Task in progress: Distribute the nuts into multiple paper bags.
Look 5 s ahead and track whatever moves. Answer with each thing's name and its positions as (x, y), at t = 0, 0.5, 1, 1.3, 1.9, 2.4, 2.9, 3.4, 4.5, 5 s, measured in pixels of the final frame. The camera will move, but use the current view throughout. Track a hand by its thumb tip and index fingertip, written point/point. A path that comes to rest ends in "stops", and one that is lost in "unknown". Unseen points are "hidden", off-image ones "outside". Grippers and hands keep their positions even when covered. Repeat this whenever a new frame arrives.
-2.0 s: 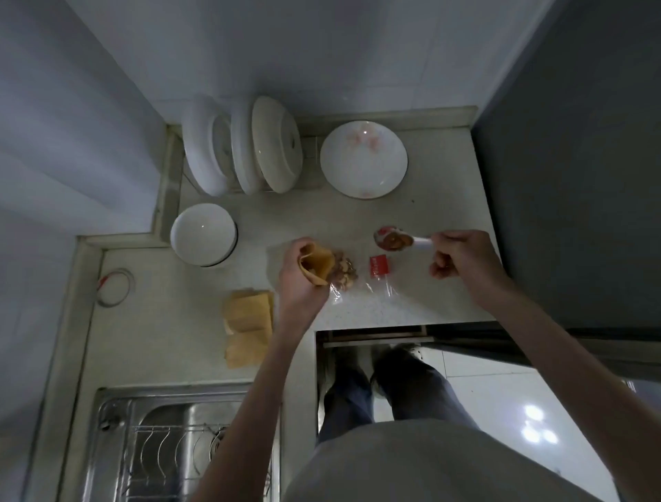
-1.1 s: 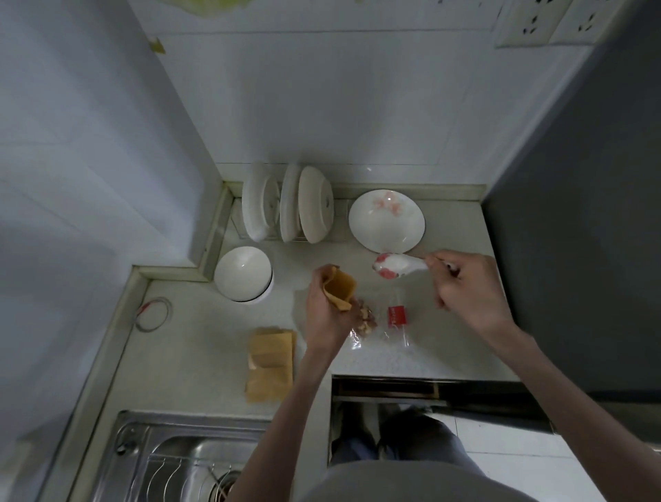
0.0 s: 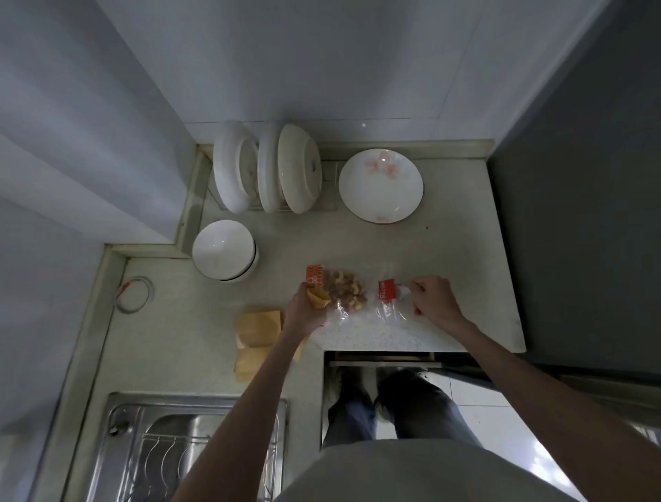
white ceramic spoon with red pattern: (401, 291) (372, 288) (354, 287) (359, 292) (364, 296) (371, 295) (365, 290) (356, 290) (401, 290) (419, 280)
brown paper pouch with window: (315, 302) (315, 298) (312, 298) (307, 300) (306, 297) (307, 300) (309, 308) (321, 304) (297, 307) (310, 290)
left hand: (334, 306)/(316, 290) (332, 306)/(320, 286) (328, 306)/(317, 289) (322, 308)/(312, 290) (319, 309)/(313, 294) (322, 306)/(311, 289) (327, 310)/(313, 294) (339, 307)/(327, 291) (314, 314)/(309, 304) (328, 301)/(311, 278)
right hand: (416, 286)/(416, 305) (394, 281)/(390, 297) (369, 285)/(361, 295) (381, 298)/(367, 292) (393, 304)/(383, 295) (403, 297)/(396, 306) (394, 297)/(390, 306) (377, 294)/(367, 297) (423, 293)/(415, 291) (448, 279)/(437, 280)

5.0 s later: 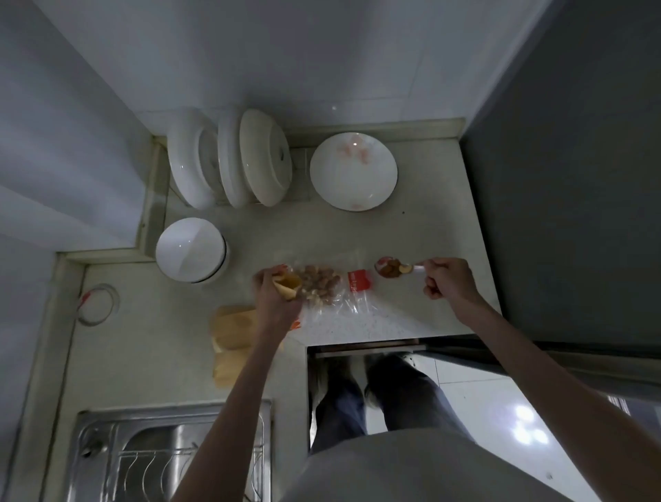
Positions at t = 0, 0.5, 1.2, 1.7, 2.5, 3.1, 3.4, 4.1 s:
white ceramic spoon with red pattern: (398, 268) (400, 235) (387, 208) (425, 221) (388, 269) (370, 275) (343, 268) (334, 271)
brown paper pouch with window: (286, 286) (348, 250) (339, 244) (312, 253) (272, 298) (282, 294) stops
clear plastic bag of nuts with red trim: (325, 287) (325, 287) (325, 287) (325, 287) (325, 287) (318, 287) (316, 284) (312, 283)
left hand: (306, 296)/(286, 273) (363, 274)/(348, 227) (361, 258)/(337, 219) (327, 271)/(313, 233) (285, 310)/(272, 290) (300, 295)/(282, 281) (309, 296)/(286, 280) (304, 301)/(288, 282)
right hand: (426, 264)/(415, 267) (442, 211)/(430, 229) (437, 175)/(441, 207) (478, 204)/(476, 220) (407, 264)/(405, 281) (380, 270)/(380, 286) (365, 264)/(361, 276) (350, 266)/(349, 281)

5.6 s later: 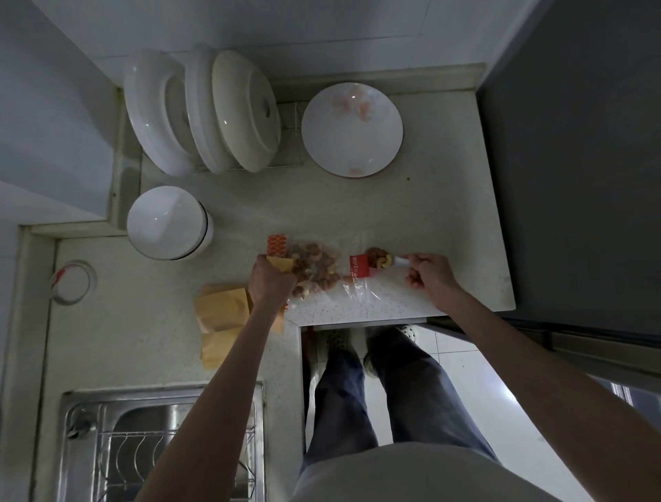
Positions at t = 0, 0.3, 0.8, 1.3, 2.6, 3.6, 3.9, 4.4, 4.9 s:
white ceramic spoon with red pattern: (387, 260) (404, 254) (416, 196) (419, 131) (468, 281) (519, 300) (503, 315) (489, 274) (478, 269)
brown paper pouch with window: (279, 270) (283, 273) (346, 217) (358, 165) (358, 217) (454, 249) (436, 269) (436, 242) (441, 241)
left hand: (290, 282)/(271, 262) (300, 284)/(274, 261) (363, 238)/(343, 186) (387, 183)/(362, 113) (373, 166)/(397, 127) (446, 244)/(444, 247) (424, 268)/(424, 265) (419, 241)/(418, 235) (342, 252)/(347, 239)
right hand: (409, 260)/(400, 259) (431, 255)/(421, 254) (465, 173)/(449, 187) (491, 64)/(492, 134) (412, 184)/(396, 193) (501, 230)/(502, 254) (473, 255)/(480, 273) (465, 226)/(475, 238) (470, 205)/(460, 224)

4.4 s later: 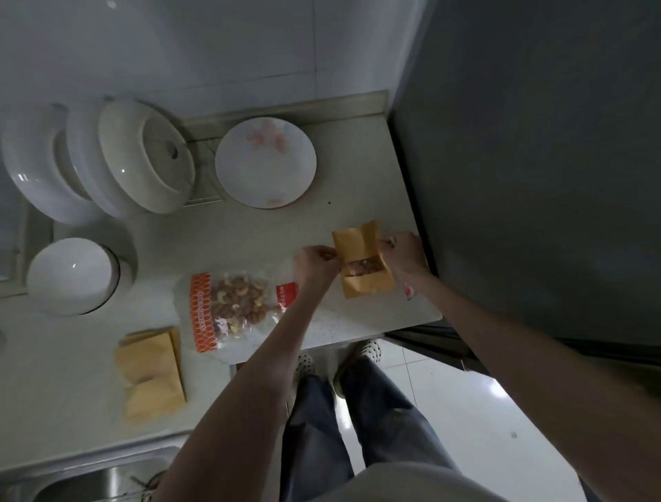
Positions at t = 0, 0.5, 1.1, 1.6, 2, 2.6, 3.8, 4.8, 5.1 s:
white ceramic spoon with red pattern: (408, 289) (393, 287) (265, 323) (232, 348) (240, 340) (214, 259) (318, 284) stops
brown paper pouch with window: (151, 375) (151, 375) (151, 375) (144, 366) (101, 347) (124, 237) (152, 70) (191, 164) (192, 182)
left hand: (341, 264)/(340, 258) (258, 286)/(262, 272) (161, 398)/(121, 392) (178, 380)/(114, 374) (139, 364)/(63, 346) (148, 300)/(73, 192) (103, 81)/outside (146, 127)/(195, 155) (156, 128)/(203, 182)
right hand: (382, 244)/(390, 256) (378, 226)/(373, 244) (264, 286)/(264, 308) (227, 306)/(229, 327) (205, 292)/(216, 313) (133, 183)/(167, 219) (74, 3)/(122, 76) (161, 120)/(196, 190) (159, 120)/(175, 200)

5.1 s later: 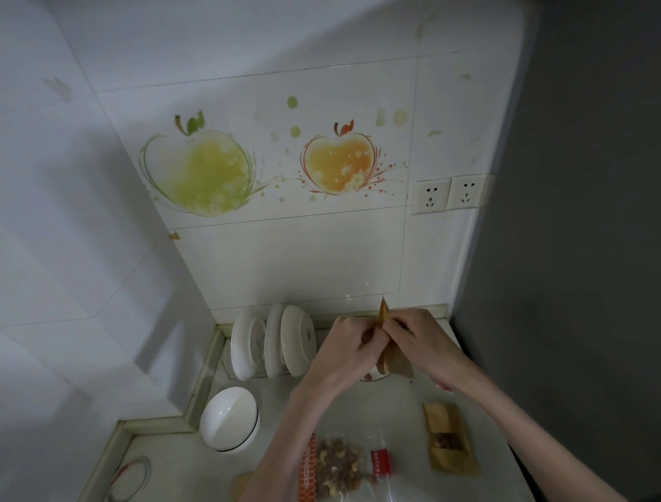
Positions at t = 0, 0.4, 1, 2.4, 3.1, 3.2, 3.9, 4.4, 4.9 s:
white ceramic spoon with red pattern: (440, 385) (445, 391) hidden (428, 401) (413, 443) (411, 447) (394, 448) (389, 448) (363, 457)
brown paper pouch with window: (388, 341) (382, 344) (375, 344) (354, 370) (300, 468) (297, 483) (299, 490) (300, 489) (305, 487)
left hand: (383, 322)/(385, 342) (386, 338)/(390, 360) (380, 341)/(371, 291) (375, 375)/(355, 353) (326, 450)/(309, 457) (321, 459)/(304, 469) (326, 467)/(310, 469) (324, 464)/(308, 463) (324, 462)/(314, 460)
right hand: (380, 320)/(386, 345) (380, 332)/(394, 354) (376, 340)/(397, 360) (396, 341)/(392, 364) (417, 410)/(413, 428) (418, 416)/(415, 434) (401, 432)/(402, 453) (394, 437)/(398, 453) (384, 440)/(384, 459)

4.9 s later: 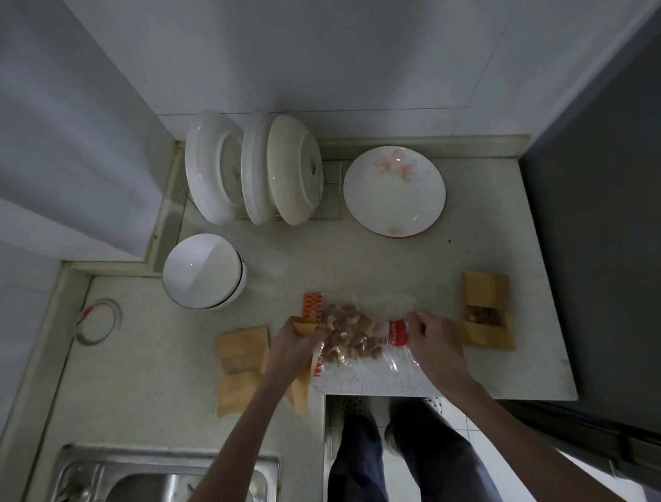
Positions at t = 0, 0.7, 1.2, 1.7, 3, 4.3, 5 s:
white ceramic spoon with red pattern: (380, 331) (361, 315) (361, 313) (377, 312) (452, 301) (502, 216) (478, 206)
brown paper pouch with window: (304, 354) (309, 348) (311, 345) (305, 340) (299, 325) (414, 244) (386, 244)
clear plastic bag of nuts with red trim: (352, 335) (344, 326) (348, 325) (351, 321) (352, 328) stops
left hand: (329, 329)/(316, 323) (328, 325)/(320, 317) (333, 323)/(328, 315) (321, 316)/(317, 312) (327, 323)/(304, 307) (478, 269)/(427, 193) (436, 271)/(383, 199)
right hand: (410, 316)/(407, 336) (379, 303)/(372, 318) (392, 325)/(377, 322) (402, 307)/(389, 308) (486, 302)/(475, 307) (569, 156)/(534, 193) (581, 114)/(534, 160)

